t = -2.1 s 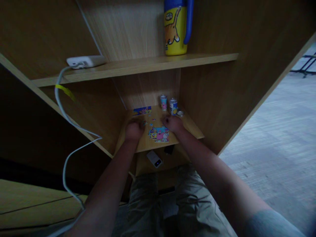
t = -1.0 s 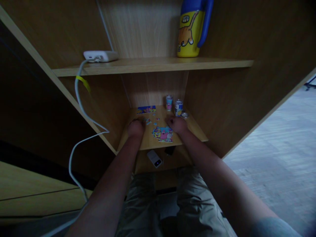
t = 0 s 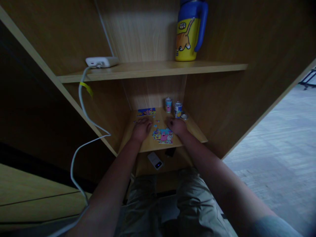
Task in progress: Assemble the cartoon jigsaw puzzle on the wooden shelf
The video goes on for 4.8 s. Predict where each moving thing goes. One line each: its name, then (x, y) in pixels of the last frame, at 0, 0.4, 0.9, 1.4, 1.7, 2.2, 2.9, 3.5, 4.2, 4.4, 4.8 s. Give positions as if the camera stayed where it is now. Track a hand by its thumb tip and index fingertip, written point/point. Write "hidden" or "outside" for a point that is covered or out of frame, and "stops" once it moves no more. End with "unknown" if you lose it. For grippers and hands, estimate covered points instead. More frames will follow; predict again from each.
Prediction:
left hand: (151, 125)/(152, 125) (152, 127)/(153, 130) (145, 124)/(142, 123) (147, 123)/(144, 120) (143, 123)/(140, 122) (145, 123)/(143, 124) (148, 124)/(147, 127) (149, 124)/(148, 130) stops

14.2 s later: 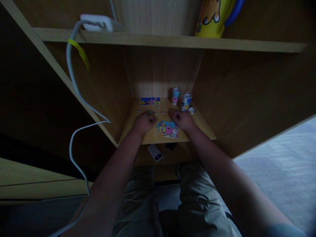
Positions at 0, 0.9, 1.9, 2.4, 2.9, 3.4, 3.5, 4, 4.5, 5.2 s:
right hand: (172, 115)/(173, 120) (173, 114)/(174, 119) (174, 115)/(175, 119) (175, 115)/(175, 119) (179, 111)/(178, 115) (182, 114)/(181, 117) (179, 115)/(181, 116) (174, 114)/(176, 116) (178, 114)/(181, 116) (174, 114)/(180, 116)

